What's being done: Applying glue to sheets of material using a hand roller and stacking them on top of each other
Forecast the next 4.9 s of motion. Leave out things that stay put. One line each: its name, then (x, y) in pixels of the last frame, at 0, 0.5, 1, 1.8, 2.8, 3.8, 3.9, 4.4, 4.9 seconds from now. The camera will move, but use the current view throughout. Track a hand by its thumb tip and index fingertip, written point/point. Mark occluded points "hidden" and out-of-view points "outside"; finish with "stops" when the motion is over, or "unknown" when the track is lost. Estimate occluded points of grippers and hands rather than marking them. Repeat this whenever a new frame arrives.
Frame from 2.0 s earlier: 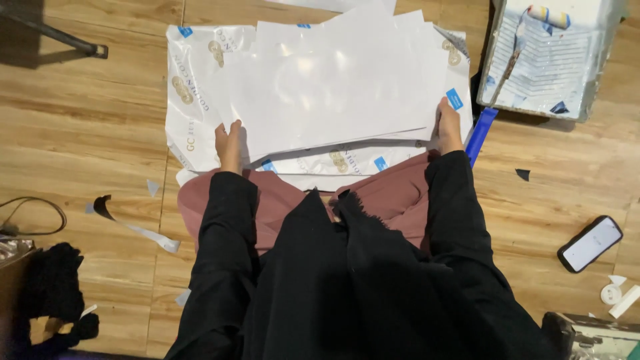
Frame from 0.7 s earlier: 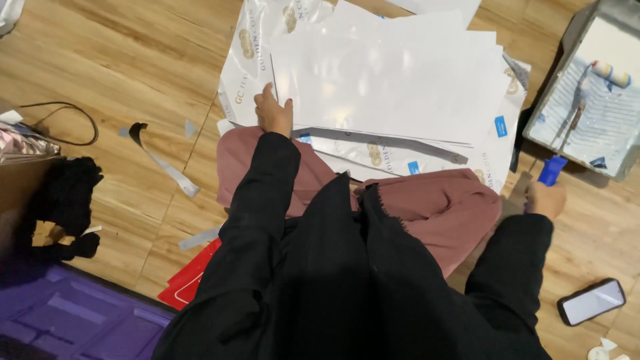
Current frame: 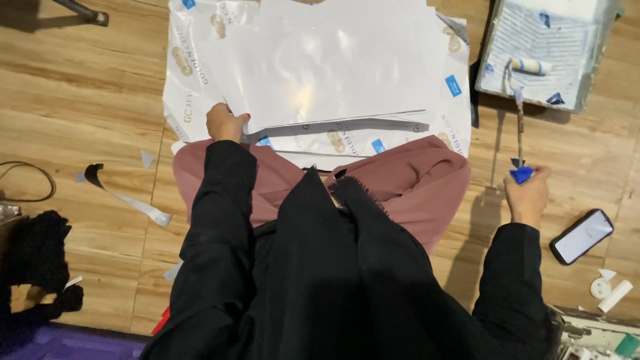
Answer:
paint roller with blue handle: (520, 125) (409, 117) (440, 139) (442, 122) (351, 97) (341, 120) (359, 120) (319, 101) (351, 116)
left hand: (249, 116)/(232, 118) (239, 110)/(222, 95) (240, 111)/(223, 97) (239, 108)/(220, 102) (234, 119)/(222, 109) (152, 98)/(165, 100) (175, 91)/(178, 87) (209, 104)/(213, 100) (214, 101)/(222, 100)
right hand: (510, 177)/(531, 170) (449, 161)/(434, 131) (484, 170)/(467, 147) (485, 149)/(467, 130) (391, 106)/(363, 93) (391, 133)/(361, 118) (407, 138)/(383, 121) (358, 114)/(334, 98) (392, 142)/(371, 118)

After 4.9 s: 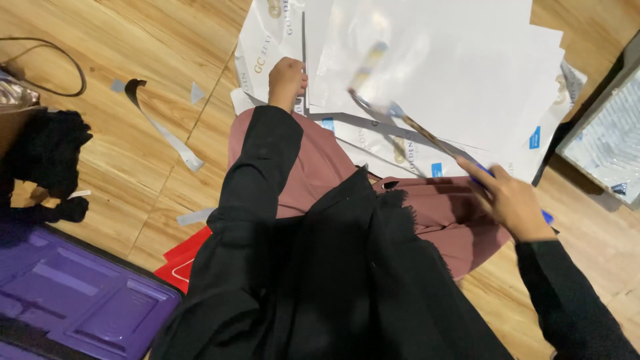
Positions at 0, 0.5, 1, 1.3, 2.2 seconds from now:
paint roller with blue handle: (435, 141) (379, 85) (393, 87) (445, 160) (431, 154)
left hand: (297, 67)/(305, 68) (312, 88)/(307, 79) (313, 88)/(308, 80) (312, 88)/(308, 80) (306, 83)/(309, 83)
right hand: (472, 188)/(462, 157) (410, 136)/(403, 111) (424, 140)/(420, 117) (480, 218)/(477, 196) (484, 205)/(472, 172)

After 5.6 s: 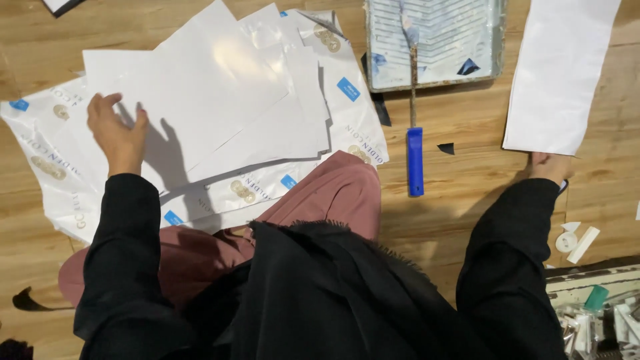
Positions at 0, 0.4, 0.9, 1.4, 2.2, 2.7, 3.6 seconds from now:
glossy white sheet: (195, 105) (195, 100) (156, 112) (187, 127) (185, 121) (197, 123) (166, 139)
white paper sheet: (562, 75) (507, 116) (507, 116) (507, 116) hidden hidden hidden
left hand: (137, 108)/(120, 98) (111, 175)/(79, 183) (102, 184)/(79, 182) (105, 175)/(90, 167) (105, 172)/(90, 168) (123, 179)/(98, 166) (114, 175)/(120, 177)
right hand: (572, 129)/(565, 119) (384, 59)/(387, 44) (271, 76)/(282, 66) (312, 131)/(315, 117) (308, 124)/(310, 110) (313, 127)/(317, 110) (108, 204)/(113, 185)

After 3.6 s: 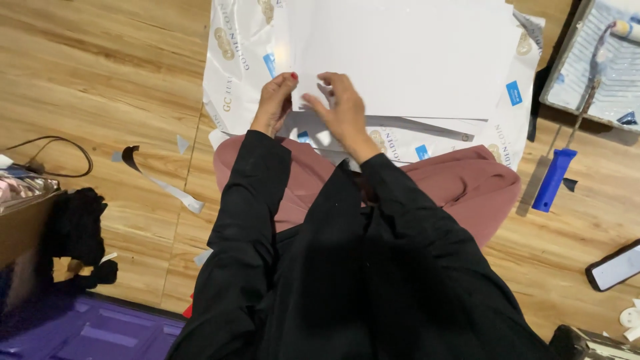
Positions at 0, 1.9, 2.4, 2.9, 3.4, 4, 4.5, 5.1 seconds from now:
glossy white sheet: (395, 58) hidden (398, 86) (396, 87) (400, 90) stops
left hand: (294, 76)/(294, 80) (289, 60)/(314, 69) (304, 78)/(295, 84) (301, 79)/(294, 78) stops

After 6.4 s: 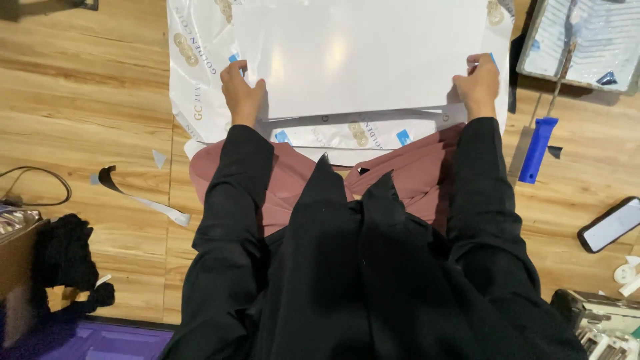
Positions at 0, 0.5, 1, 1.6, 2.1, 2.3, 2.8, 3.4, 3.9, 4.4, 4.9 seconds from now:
glossy white sheet: (360, 55) (349, 55) (363, 58) (375, 46) (377, 38) (380, 35) (366, 63) (366, 72) (378, 53) (377, 72) (372, 45)
left hand: (259, 83)/(246, 66) (250, 79)/(225, 56) (261, 60)/(249, 40) (271, 6)/outside outside outside (260, 37)/(247, 33) (268, 48)/(253, 22) (273, 35)/(254, 11) (271, 40)/(242, 11) (271, 39)/(262, 26)
right hand: (463, 78)/(472, 63) (442, 63)/(463, 57) (451, 102)/(464, 94) (452, 96)/(460, 91) (450, 82)/(483, 69) (459, 72)/(480, 65) (468, 66)/(489, 48) (467, 87)/(480, 78) (474, 65)/(485, 53) (486, 128)/(484, 108) (473, 40)/(477, 26)

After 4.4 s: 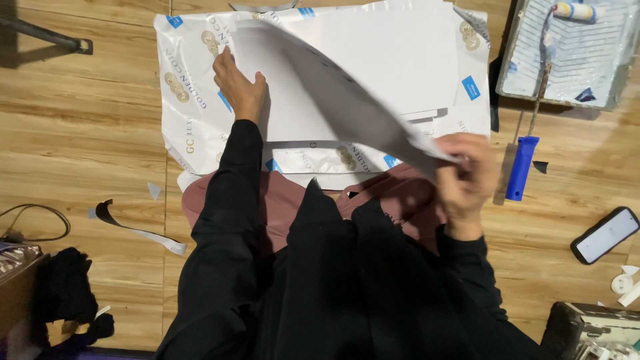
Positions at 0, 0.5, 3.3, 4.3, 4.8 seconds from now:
glossy white sheet: (355, 105) (353, 74) hidden hidden hidden
left hand: (256, 73)/(227, 49) (255, 75)/(246, 63) unknown
right hand: (455, 160)/(450, 144) (450, 64)/(454, 51) unknown

